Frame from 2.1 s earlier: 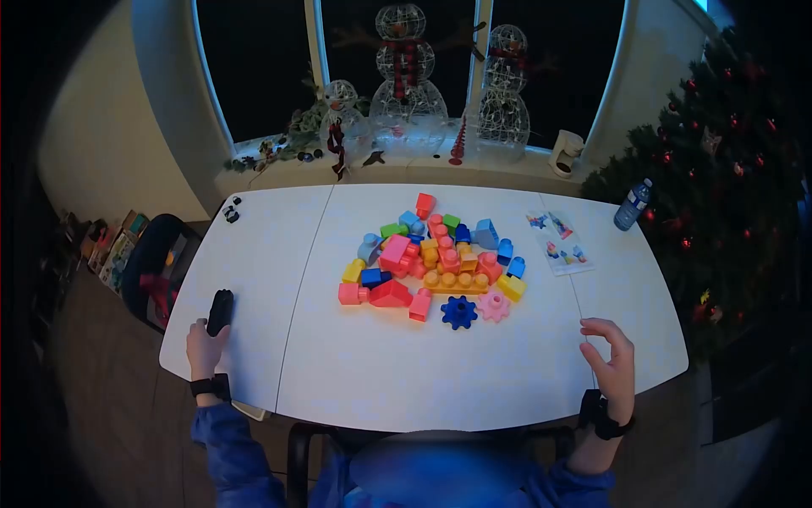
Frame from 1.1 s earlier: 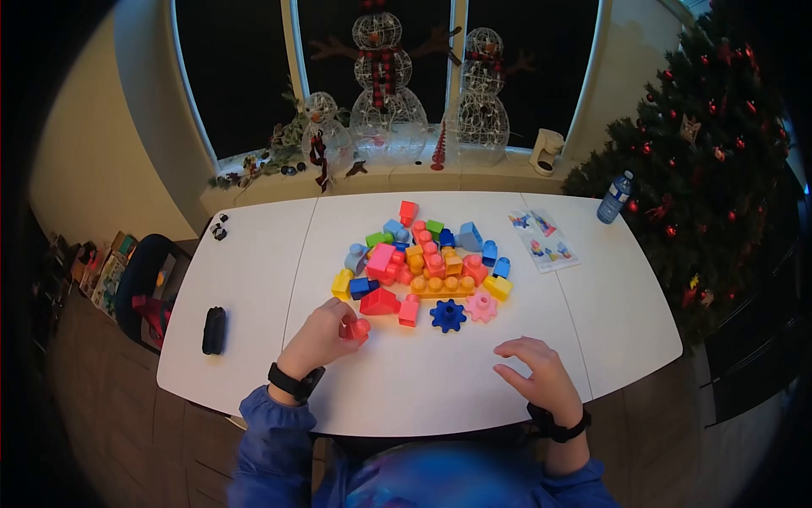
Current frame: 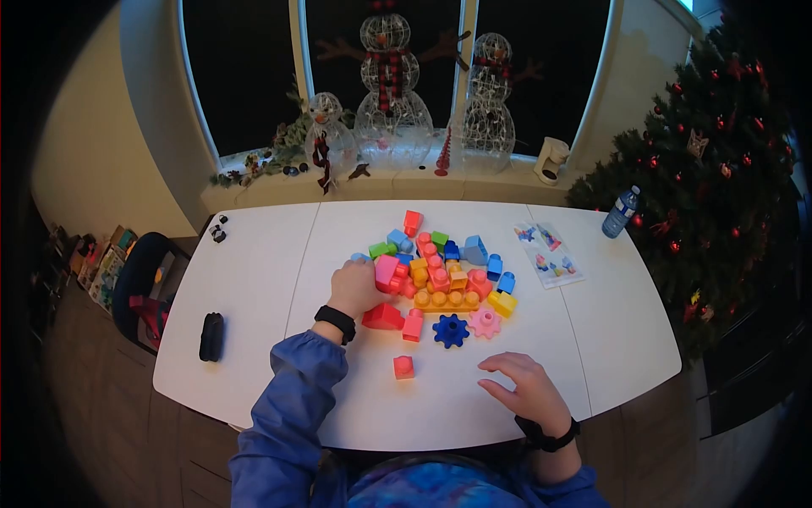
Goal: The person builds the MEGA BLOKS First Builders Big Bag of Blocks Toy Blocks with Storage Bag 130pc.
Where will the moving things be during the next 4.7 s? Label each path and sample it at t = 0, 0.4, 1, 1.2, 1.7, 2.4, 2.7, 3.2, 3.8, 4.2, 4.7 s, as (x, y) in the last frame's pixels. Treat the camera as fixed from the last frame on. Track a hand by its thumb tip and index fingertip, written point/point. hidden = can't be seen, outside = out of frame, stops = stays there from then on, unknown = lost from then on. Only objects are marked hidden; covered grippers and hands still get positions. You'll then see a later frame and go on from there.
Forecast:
pink single-stud block: (393, 286) (377, 283) (434, 346) (440, 352) (434, 368) (429, 372) stops
pink single-stud block: (409, 288) (409, 288) (409, 288) (409, 288) (409, 288) (409, 288) (411, 285) (416, 295) (461, 356) (447, 370) (449, 372)
red two-stud block: (387, 271) (391, 272) (372, 292) stops
left hand: (392, 300)/(372, 274) (384, 302)/(365, 277) (434, 368)/(434, 324) (443, 371)/(438, 330) (409, 378)/(407, 360) (408, 341)/(407, 315) (402, 283)/(408, 280) (411, 307)/(415, 285) (432, 380)/(426, 341) (424, 386)/(422, 361) (424, 333)/(408, 310)
right hand: (481, 384)/(485, 371) (480, 383)/(483, 369) (449, 367)/(446, 333) (443, 366)/(440, 338) (435, 381)/(435, 362) (435, 383)/(434, 343) (446, 383)/(446, 347) (476, 362)/(477, 334) (457, 371)/(458, 345) (448, 382)/(451, 366) (444, 386)/(448, 351)

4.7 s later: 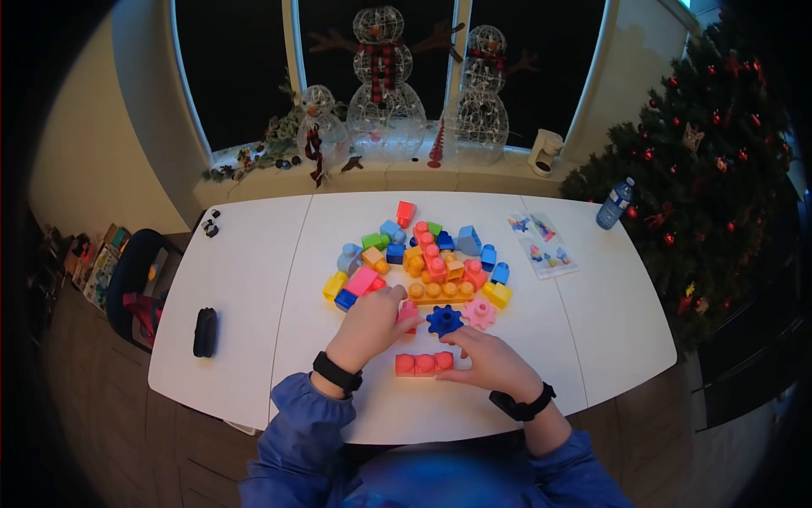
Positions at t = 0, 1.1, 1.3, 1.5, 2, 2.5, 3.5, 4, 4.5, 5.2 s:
pink single-stud block: (407, 316) (454, 336) (468, 351) (461, 358) (464, 355) stops
red sloped block: (405, 212) (405, 212) (405, 212) (405, 212) (405, 212) (405, 212) (407, 211) (359, 242) (387, 377) (394, 381)
left hand: (419, 324)/(402, 301) (441, 359)/(434, 315) (420, 374)/(415, 337) (418, 376)/(417, 351) (420, 366)/(417, 351) (422, 366)/(413, 342) (410, 211)/(395, 206) (359, 256)/(354, 228) (386, 389)/(386, 364) (400, 396)/(404, 345)
right hand: (439, 378)/(444, 342) (459, 350)/(462, 321) (468, 364)/(468, 341) (464, 372)/(460, 351) (455, 368)/(454, 348) (457, 368)/(457, 339) (501, 362)/(502, 337) (501, 366)/(500, 343) (486, 372)/(488, 349) (461, 368)/(459, 342)

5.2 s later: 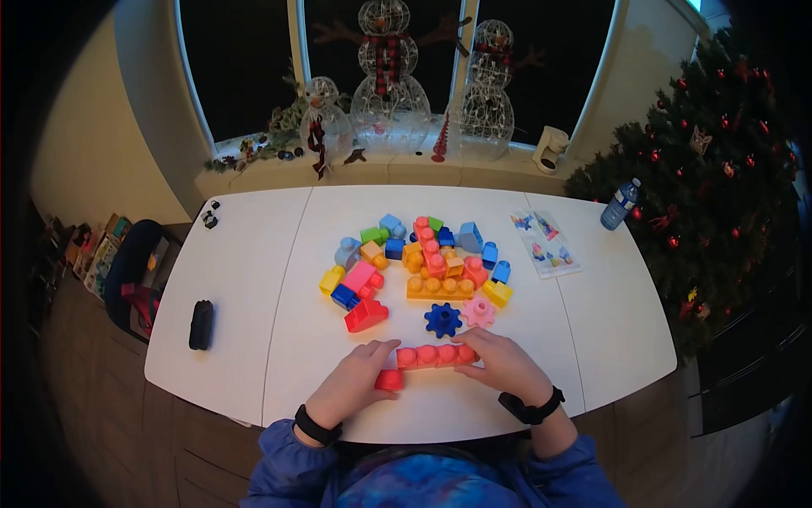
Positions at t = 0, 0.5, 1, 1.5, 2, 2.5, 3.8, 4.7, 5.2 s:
red two-stud block: (364, 278) (364, 278) (368, 275) (392, 294) (414, 341) (443, 371) (432, 373) stops
red sloped block: (365, 315) (365, 315) (365, 315) (365, 315) (365, 315) (365, 315) (371, 312) (464, 358) (471, 374)
left hand: (394, 395)/(400, 344) (402, 384)/(402, 336) (371, 297)/(355, 263) (395, 321)/(386, 271) (415, 368)/(419, 319) (393, 391)/(392, 328) (377, 321)/(372, 300) (424, 379)/(417, 323) (405, 393)/(403, 340)
right hand: (457, 368)/(456, 342) (453, 367)/(452, 336) (461, 363)/(464, 331) (454, 359)/(456, 321) (441, 364)/(439, 345) (458, 385)/(462, 362) (461, 366)/(466, 353) (469, 374)/(474, 346) (472, 387)/(477, 367)

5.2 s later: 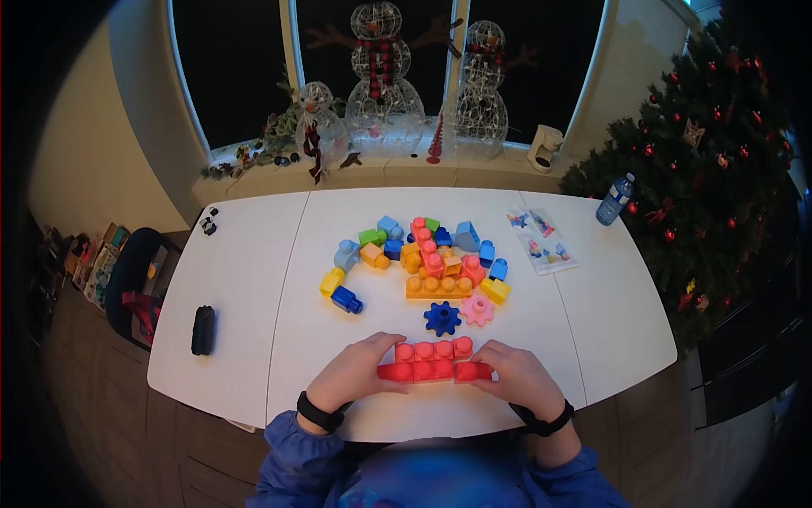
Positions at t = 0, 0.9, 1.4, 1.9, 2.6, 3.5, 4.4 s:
long orange four-stud block: (439, 288) (439, 288) (439, 288) (439, 285) (434, 346) stops
left hand: (407, 391)/(404, 339) (405, 383)/(405, 339) (399, 371)/(385, 322) (395, 353)/(392, 320) (398, 358)/(402, 341) (396, 359)/(399, 340) (405, 380)/(407, 335)
right hand: (473, 384)/(477, 363) (466, 380)/(464, 340) (466, 311)/(465, 294) (471, 290)/(464, 275) (469, 353)/(463, 336) (464, 352)/(459, 335) (460, 375)/(458, 334)

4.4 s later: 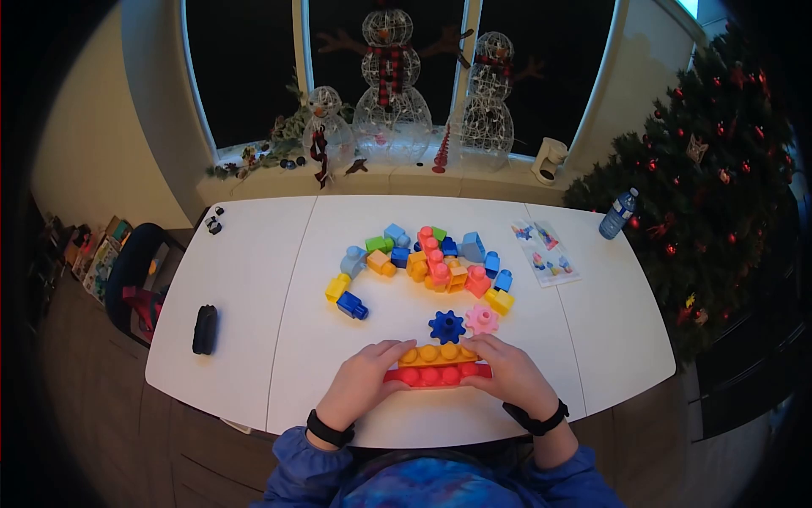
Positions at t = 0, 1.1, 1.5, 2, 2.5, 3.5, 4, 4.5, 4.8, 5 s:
long pink four-stud block: (433, 255) (458, 244) (439, 353) (441, 371) stops
left hand: (409, 387)/(414, 342) (384, 374)/(378, 341) (403, 374)/(398, 337) (403, 385)/(399, 365) (399, 385)/(397, 373) (411, 389)/(404, 345) stops
right hand: (464, 383)/(464, 343) (465, 262)/(475, 255) (480, 361)/(473, 341) (475, 379)/(474, 360) (474, 379)/(477, 368) (468, 381)/(461, 341) (466, 382)/(461, 342) unknown

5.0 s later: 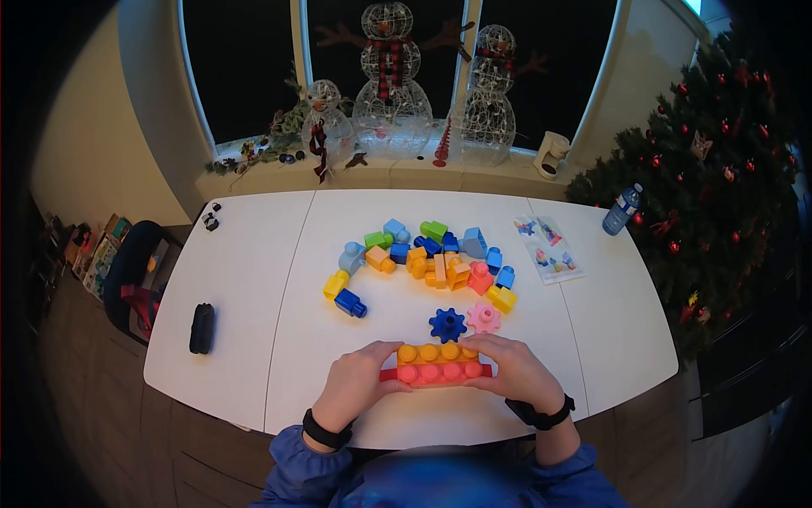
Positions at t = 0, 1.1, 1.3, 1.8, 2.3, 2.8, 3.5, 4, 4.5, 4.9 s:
orange single-stud block: (381, 259) (391, 270) (398, 278) (403, 347) stops
orange two-stud block: (416, 262) (416, 262) (416, 262) (416, 262) (416, 262) (418, 262) (425, 278) (430, 364) stops
left hand: (410, 389)/(399, 347) (382, 269)/(387, 260) (397, 291)/(393, 270) (400, 364)/(400, 338) (413, 385)/(404, 338) stops
right hand: (468, 383)/(461, 342) (465, 382)/(460, 341) (468, 382)/(458, 340) (466, 381)/(457, 340) (464, 384)/(456, 340) (431, 285)/(424, 252) (429, 294)/(420, 261) (438, 372)/(421, 345) (424, 358)/(428, 344) (427, 317)/(428, 297)

